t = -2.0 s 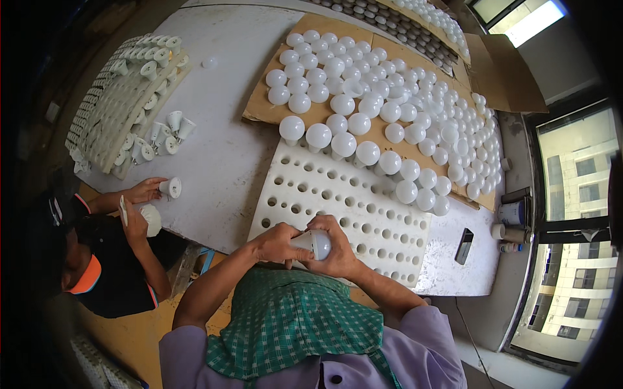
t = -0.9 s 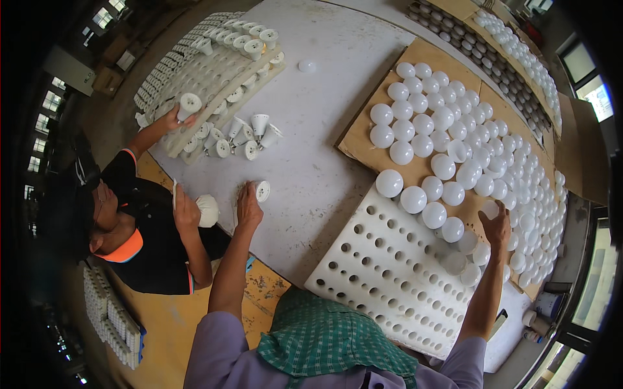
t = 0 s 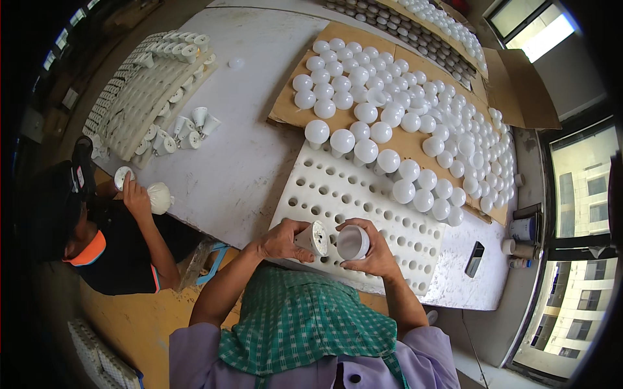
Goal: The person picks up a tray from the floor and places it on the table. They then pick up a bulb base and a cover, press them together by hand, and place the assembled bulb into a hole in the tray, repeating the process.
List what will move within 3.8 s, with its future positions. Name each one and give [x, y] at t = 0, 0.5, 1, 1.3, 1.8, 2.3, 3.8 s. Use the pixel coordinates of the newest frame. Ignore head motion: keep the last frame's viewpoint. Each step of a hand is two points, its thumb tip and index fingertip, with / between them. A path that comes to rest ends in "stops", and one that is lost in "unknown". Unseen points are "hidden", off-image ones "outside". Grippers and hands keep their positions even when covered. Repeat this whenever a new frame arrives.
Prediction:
white bulb base: [312, 238] [305, 250] [305, 250] [306, 252] [311, 248] [317, 260] hidden
white dome bulb cover: [352, 242] [329, 250] [324, 251] [325, 253] [327, 250] [333, 263] [383, 181]
left hand: [313, 262]/[321, 238] [307, 272]/[309, 241] [307, 271]/[304, 249] [307, 272]/[305, 250] [318, 270]/[306, 240] [326, 275]/[314, 255] [219, 206]/[211, 191]
right hand: [341, 267]/[347, 222] [323, 272]/[321, 230] [317, 273]/[315, 229] [319, 273]/[315, 230] [321, 271]/[316, 230] [320, 266]/[321, 249] [425, 143]/[440, 138]

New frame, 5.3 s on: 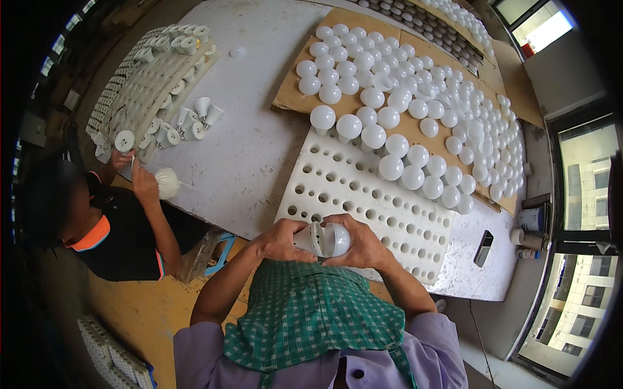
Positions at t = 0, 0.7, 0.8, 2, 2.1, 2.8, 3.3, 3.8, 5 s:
white dome bulb cover: [335, 239] [330, 254] [331, 256] [366, 157] stops
white bulb base: [125, 141] [125, 141] [125, 141] [125, 141] [125, 141] [241, 142] [337, 181] [348, 223] [311, 198]
white dome bulb cover: hidden hidden hidden [388, 121] [390, 123] [406, 186] [372, 216] [353, 234] [342, 232]
left hand: [314, 261]/[316, 238] [316, 267]/[315, 246] [317, 269]/[317, 248] [265, 192]/[260, 180] [242, 170]/[234, 157] [230, 171]/[226, 156] [316, 230]/[328, 215] [331, 254]/[329, 238] [335, 249]/[325, 239]
right hand: [326, 267]/[328, 220] [317, 264]/[314, 233] [318, 265]/[316, 237] [384, 127]/[395, 107] [385, 129]/[394, 108] [414, 192]/[410, 169] [362, 239]/[369, 192] [342, 262]/[344, 214] [330, 246]/[333, 217]

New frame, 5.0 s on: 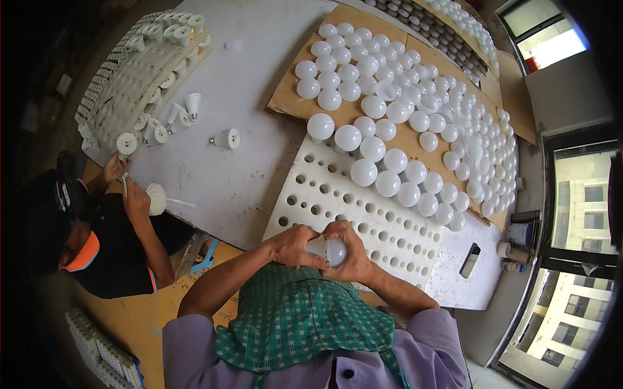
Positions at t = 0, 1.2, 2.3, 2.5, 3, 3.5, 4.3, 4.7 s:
white dome bulb cover: [335, 252] [339, 161] stops
white bulb base: [127, 144] [127, 144] [302, 241] [308, 265] [306, 279] [305, 284] [323, 272] [338, 258]
white dome bulb cover: hidden hidden [343, 236] [337, 251] [326, 263] [321, 265] [336, 257] [347, 242]
left hand: [328, 269]/[317, 255] [191, 171]/[188, 150] [302, 259]/[308, 233] [306, 270]/[311, 240] [306, 279]/[306, 248] [318, 276]/[303, 251] [328, 246]/[323, 260] [332, 220]/[345, 252]
right hand: [322, 264]/[328, 237] [378, 140]/[362, 123] [337, 260]/[336, 217] [329, 273]/[327, 227] [317, 282]/[316, 235] [309, 275]/[311, 236] [317, 273]/[326, 235] [327, 261]/[347, 222]

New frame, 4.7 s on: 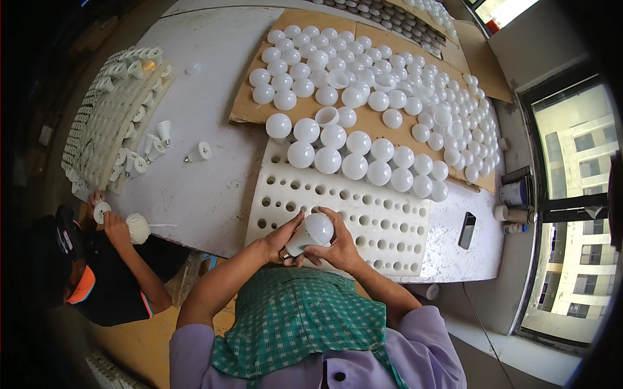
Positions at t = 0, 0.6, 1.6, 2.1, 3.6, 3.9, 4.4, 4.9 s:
white bulb base: [300, 241] [307, 249] [313, 248] [429, 218] hidden [422, 229] stops
white dome bulb cover: [318, 229] [328, 244] [334, 240] [442, 221] hidden [436, 230] stops
white bulb base: [200, 152] [200, 152] [200, 152] [200, 152] [197, 148] [207, 164] [295, 240] [299, 254]
white dome bulb cover: hidden hidden hidden hidden [425, 189] [377, 220] [331, 240] [323, 252]
left hand: [304, 211]/[325, 241] [327, 233]/[323, 251] [327, 221]/[337, 249] [313, 231]/[312, 235] [194, 165]/[189, 148] [217, 177]/[212, 166] [297, 264]/[302, 238] [302, 274]/[298, 249]
right hand: [306, 252]/[320, 211] [316, 262]/[319, 223] [321, 260]/[333, 216] [424, 221]/[449, 212] [420, 200]/[432, 178] [375, 241]/[380, 197] [321, 266]/[325, 215] [315, 278]/[313, 231]

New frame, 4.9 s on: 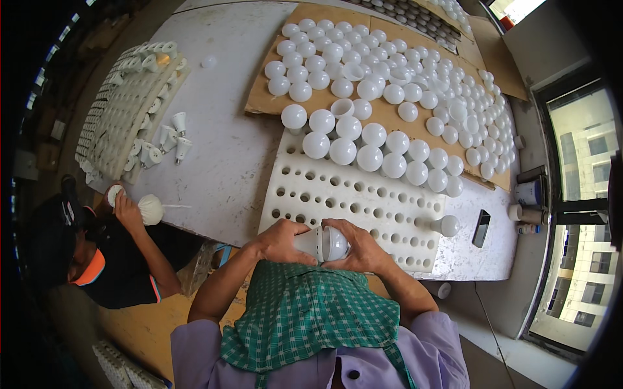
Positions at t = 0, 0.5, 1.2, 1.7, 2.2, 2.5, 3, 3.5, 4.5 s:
white bulb base: [311, 243] [310, 248] [315, 247] [316, 251] [320, 246] [320, 249] [319, 242] [376, 217] [407, 228]
white dome bulb cover: [335, 243] [328, 250] [334, 251] [334, 253] [338, 251] [338, 254] [344, 239] [401, 219] [432, 221]
left hand: [313, 264]/[311, 240] [315, 266]/[308, 249] [327, 262]/[318, 252] [334, 255]/[316, 253] [332, 264]/[317, 246] [331, 265]/[320, 250] [339, 234]/[336, 244] [330, 225]/[333, 232] [281, 220]/[280, 218]
right hand: [326, 269]/[326, 222] [318, 266]/[318, 224] [321, 261]/[323, 236] [324, 267]/[323, 237] [328, 261]/[327, 237] [329, 262]/[326, 240] [330, 262]/[339, 224] [387, 226]/[407, 204] [474, 173]/[498, 167]

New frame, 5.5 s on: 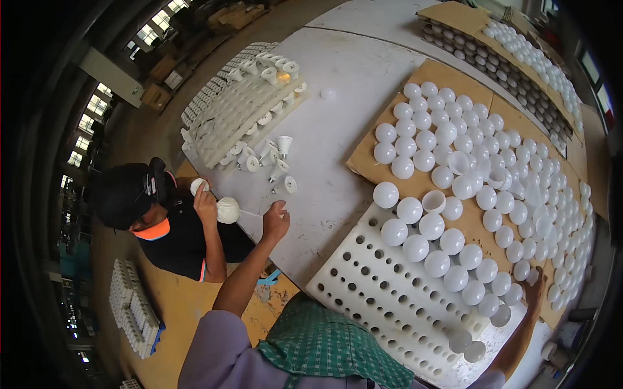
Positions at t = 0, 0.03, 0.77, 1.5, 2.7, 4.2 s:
white bulb base: [287, 185] [287, 185] [322, 240] [348, 314] [438, 364] [438, 363]
white dome bulb cover: [532, 277] [534, 277] [412, 319] [361, 334] [443, 379] [447, 372]
white bulb base: [199, 187] [199, 187] [199, 187] [199, 187] [199, 187] [300, 231]
left hand: [291, 217]/[287, 205] [285, 209]/[280, 196] [314, 252]/[326, 238] [345, 329]/[357, 312] [352, 304]/[357, 294] [309, 235]/[309, 220]
right hand: [526, 285]/[540, 266] [528, 285]/[541, 267] [403, 333]/[433, 301] [355, 339]/[377, 305] [431, 365]/[454, 365] [400, 331]/[428, 299]

